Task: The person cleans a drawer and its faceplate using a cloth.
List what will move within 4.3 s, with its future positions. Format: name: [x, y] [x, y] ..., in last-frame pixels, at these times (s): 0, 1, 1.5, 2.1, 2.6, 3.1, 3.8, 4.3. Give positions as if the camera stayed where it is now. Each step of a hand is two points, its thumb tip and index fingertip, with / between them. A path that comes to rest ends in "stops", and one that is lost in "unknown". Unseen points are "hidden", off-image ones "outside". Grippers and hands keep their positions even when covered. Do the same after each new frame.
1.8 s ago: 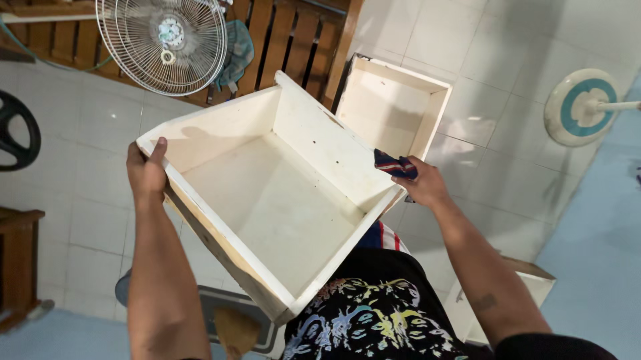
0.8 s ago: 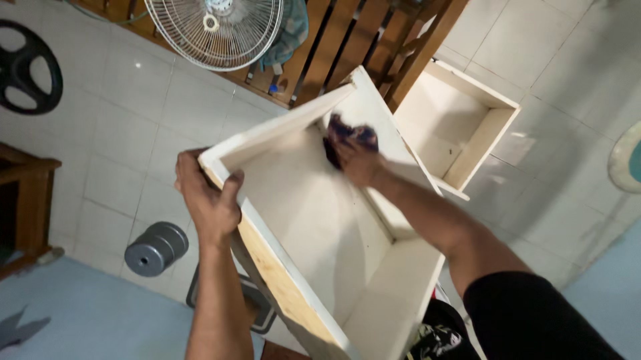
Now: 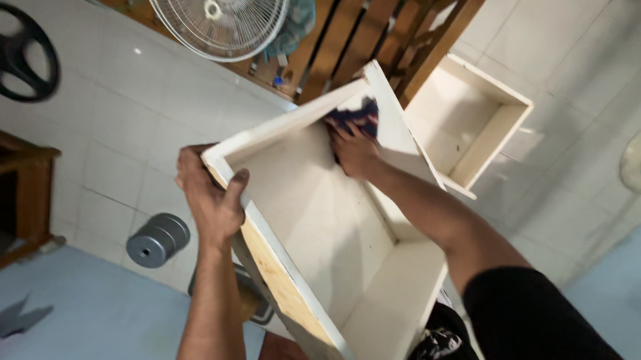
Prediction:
white wooden drawer: [325, 218] [325, 219] [319, 209] [322, 212] [323, 214] [329, 221] [338, 227] [340, 225]
navy cloth with red and white stripes: [353, 122] [351, 128] [331, 124] [330, 125] [383, 218] [370, 106] [370, 287] [287, 205]
left hand: [249, 174]/[217, 149] [248, 175]/[216, 152] [248, 176]/[218, 152] [242, 179]/[215, 159] [242, 176]/[212, 157] [247, 180]/[219, 164] [233, 173]/[217, 160] [214, 172]/[218, 167]
right hand: [345, 159]/[335, 140] [354, 166]/[352, 151] [338, 156]/[344, 147] [340, 158]/[329, 138] [395, 237]/[394, 233] [385, 138]/[366, 116] [371, 308]/[369, 309] [302, 221]/[300, 204]

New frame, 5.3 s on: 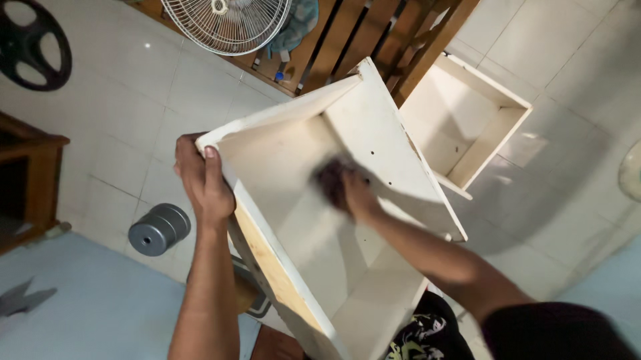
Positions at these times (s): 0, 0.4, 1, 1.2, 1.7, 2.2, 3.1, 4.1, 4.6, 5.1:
white wooden drawer: [329, 212] [327, 219] [320, 218] [320, 217] [319, 202] [307, 198] [343, 262] outside outside outside
navy cloth with red and white stripes: [334, 182] [289, 193] [362, 86] [395, 142] [438, 213] [411, 174] [399, 319] outside outside outside
left hand: [211, 149]/[210, 142] [224, 146]/[213, 141] [229, 151]/[212, 145] [230, 155]/[211, 149] [254, 175]/[207, 148] [236, 158]/[199, 126] [364, 261]/[370, 204] outside outside outside
right hand: [340, 189]/[342, 179] [292, 215]/[288, 196] [372, 113]/[361, 89] [406, 175]/[395, 154] [428, 223]/[450, 189] [394, 184]/[415, 168] [395, 311]/[399, 300] outside outside outside

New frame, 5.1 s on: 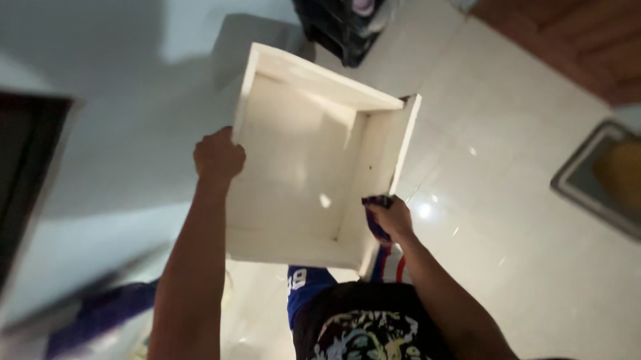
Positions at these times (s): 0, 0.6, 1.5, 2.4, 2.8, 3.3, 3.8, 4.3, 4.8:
white wooden drawer: [311, 165] [290, 146] [302, 133] [313, 130] [299, 129] stops
navy cloth with red and white stripes: [378, 215] [320, 196] [317, 183] [323, 177] [310, 221] [360, 213] [384, 295] outside outside
left hand: [234, 147]/[230, 134] [241, 115]/[236, 108] [335, 151]/[335, 136] [336, 153]/[334, 132] [305, 190]/[300, 176] [358, 205]/[356, 195] [378, 271]/[387, 266] outside outside
right hand: [368, 204]/[379, 204] [319, 186]/[338, 188] [310, 179]/[323, 177] [311, 171]/[329, 173] [316, 210]/[310, 215] [359, 225]/[374, 204] [390, 330]/[412, 304] outside outside

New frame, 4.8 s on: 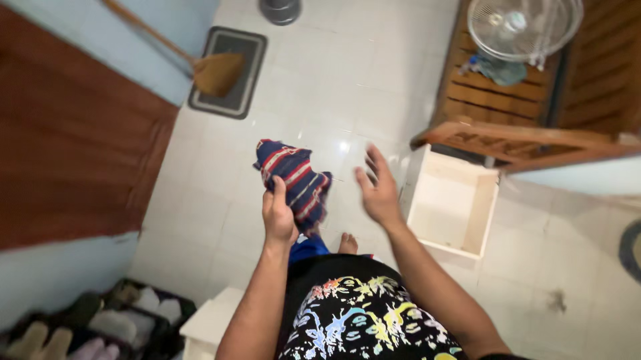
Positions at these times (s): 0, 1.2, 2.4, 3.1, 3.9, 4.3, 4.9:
navy cloth with red and white stripes: [295, 183] outside outside [505, 26] [407, 214] [400, 201] [425, 216]
left hand: [281, 176]/[298, 171] outside outside [504, 21]/[501, 27] [440, 168]/[438, 163] [412, 171]/[424, 172] [427, 177]/[429, 176]
right hand: [355, 171]/[367, 145] [362, 6]/outside outside [471, 11]/[519, 46] [408, 213]/[412, 215] [402, 198]/[410, 216] [427, 220]/[432, 224]

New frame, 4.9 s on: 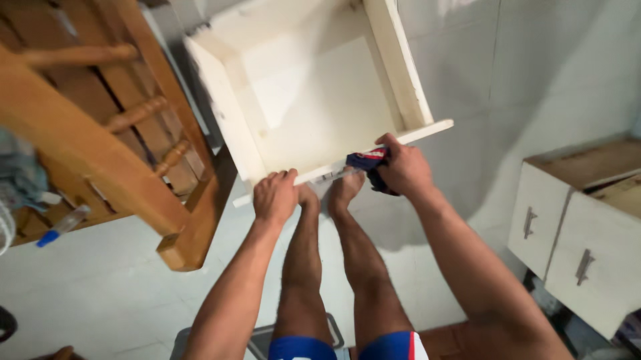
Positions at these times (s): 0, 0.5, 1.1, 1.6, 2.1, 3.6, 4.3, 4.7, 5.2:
navy cloth with red and white stripes: [373, 167] [397, 145] [384, 121] outside [445, 25] outside outside outside hidden
white wooden drawer: [312, 90] [346, 116] [325, 103] [316, 84] [310, 77] [316, 114] [381, 141] hidden hidden
left hand: [297, 183]/[292, 179] [303, 183]/[288, 165] [369, 175]/[352, 153] [372, 131]/[354, 134] [360, 128]/[341, 133] [372, 181]/[364, 178] [472, 150]/[426, 169] unknown
right hand: [379, 161]/[379, 142] [394, 135]/[401, 106] [385, 97]/[402, 42] outside [491, 17]/outside outside outside outside unknown

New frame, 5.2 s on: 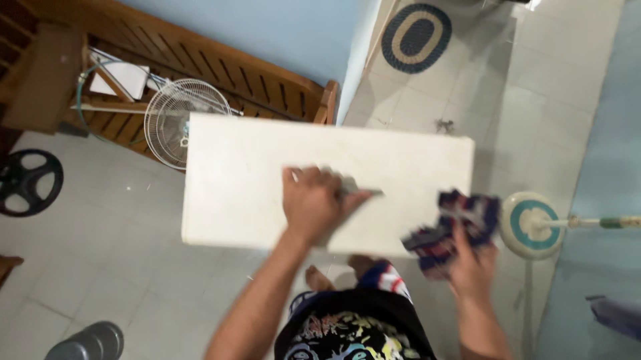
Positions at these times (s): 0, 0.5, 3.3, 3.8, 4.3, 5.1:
navy cloth with red and white stripes: [453, 232] [383, 197] [262, 225] [245, 208] [249, 210] [255, 158]
white wooden drawer: [327, 185] [281, 150] [264, 194] [256, 195] [253, 190] [235, 179]
small clear spray bottle with blue cap: hidden hidden [199, 153] [122, 118] [224, 162] [203, 161]
left hand: [373, 197]/[337, 196] [310, 164]/[283, 162] [201, 158]/[202, 152] [139, 104]/[150, 96] [243, 148]/[247, 143] [221, 147]/[235, 134]
right hand: [458, 229]/[460, 219] [387, 191]/[385, 186] [264, 224]/[274, 216] [238, 203]/[264, 194] [257, 208]/[275, 197] [222, 169]/[255, 141]

